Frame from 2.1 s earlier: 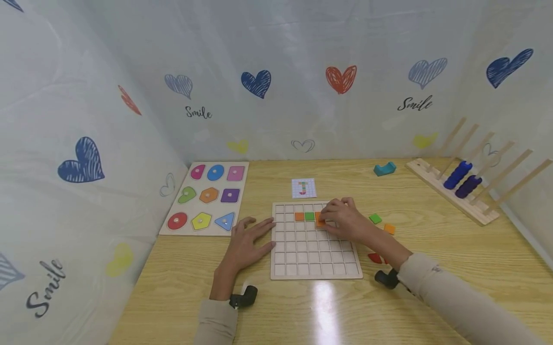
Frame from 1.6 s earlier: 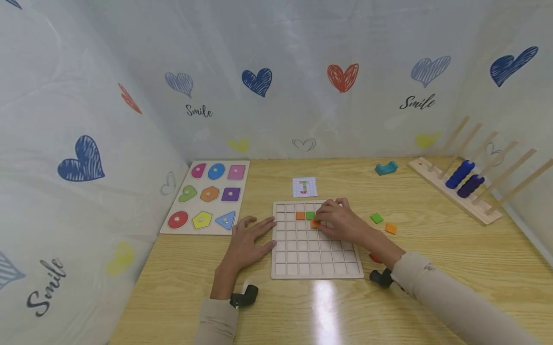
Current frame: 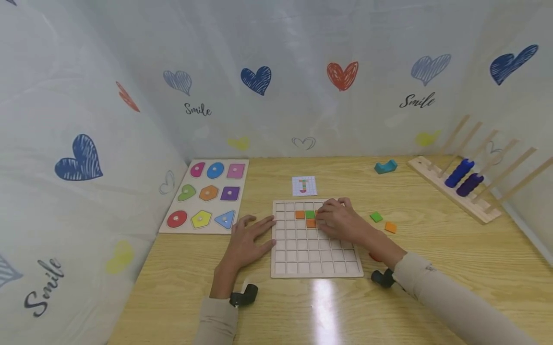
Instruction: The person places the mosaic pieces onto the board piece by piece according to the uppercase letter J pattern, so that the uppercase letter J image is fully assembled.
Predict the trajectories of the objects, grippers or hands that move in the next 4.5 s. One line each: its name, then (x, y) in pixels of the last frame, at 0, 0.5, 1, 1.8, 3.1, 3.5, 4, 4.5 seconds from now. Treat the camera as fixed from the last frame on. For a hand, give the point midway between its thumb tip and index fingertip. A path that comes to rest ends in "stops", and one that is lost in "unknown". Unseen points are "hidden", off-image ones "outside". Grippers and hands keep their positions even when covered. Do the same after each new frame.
green square tile: (376, 217) (376, 217) (377, 217) (378, 218) (375, 218) (370, 218) (364, 217) (360, 218)
right hand: (316, 225) (332, 224) (350, 222) (370, 220) (375, 221) (369, 220) (363, 221) (360, 222)

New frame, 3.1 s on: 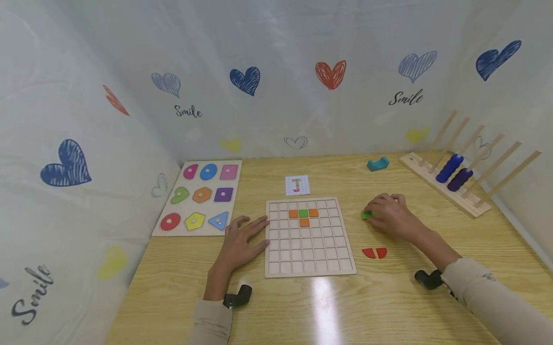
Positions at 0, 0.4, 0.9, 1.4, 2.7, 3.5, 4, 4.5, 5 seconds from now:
green square tile: (366, 216) (361, 215) (356, 215) (351, 215) (338, 219) (330, 221) (326, 222) (322, 225) (318, 227)
right hand: (367, 218) (361, 218) (355, 218) (352, 220) (338, 223) (329, 225) (325, 226) (320, 229) (316, 231)

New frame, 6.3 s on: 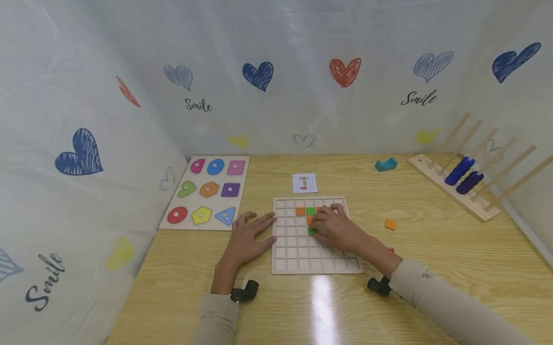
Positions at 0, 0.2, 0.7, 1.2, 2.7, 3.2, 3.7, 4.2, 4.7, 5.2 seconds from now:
orange square tile: (391, 224) (391, 224) (391, 224) (391, 224) (393, 223) (392, 224) (389, 225) (383, 225) (376, 226) (369, 227)
right hand: (310, 234) (309, 234) (313, 235) (332, 231) (387, 225) (391, 227) (388, 227) (382, 228) (375, 229) (369, 231)

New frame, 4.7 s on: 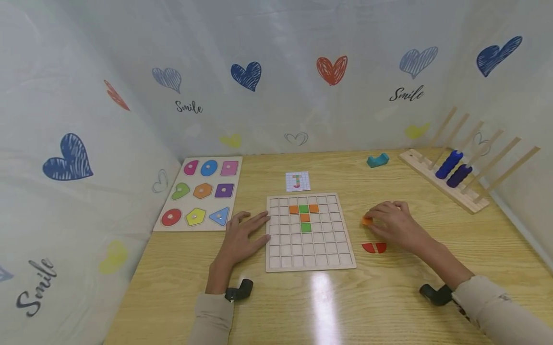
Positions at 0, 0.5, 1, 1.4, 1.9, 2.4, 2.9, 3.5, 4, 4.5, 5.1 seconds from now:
orange square tile: (366, 221) (360, 223) (352, 225) (345, 227) (335, 229) (327, 232) (318, 235) (310, 238) stops
right hand: (366, 225) (360, 227) (352, 229) (344, 230) (334, 232) (326, 236) (315, 239) (308, 241) (304, 242) (317, 239) (340, 240)

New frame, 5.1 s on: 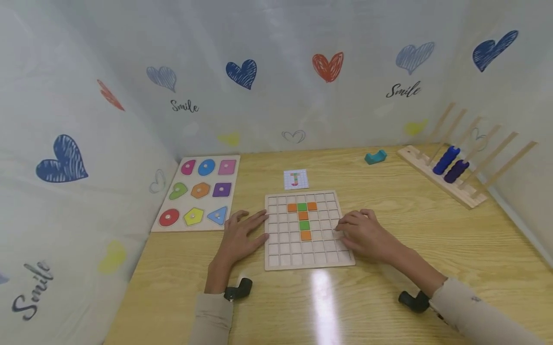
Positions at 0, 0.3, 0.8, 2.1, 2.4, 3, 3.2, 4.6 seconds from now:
red quarter-circle tile: hidden hidden hidden (382, 244) (379, 243) (365, 238) (361, 238) (333, 241)
right hand: (338, 237) (346, 238) (359, 241) (376, 249) (374, 248) (361, 244) (357, 243) (329, 247)

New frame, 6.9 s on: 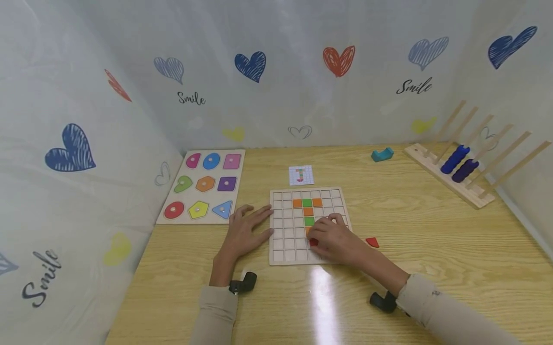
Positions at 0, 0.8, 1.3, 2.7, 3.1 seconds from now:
right hand: (308, 245) (309, 247) (325, 242) (363, 242) (370, 244)

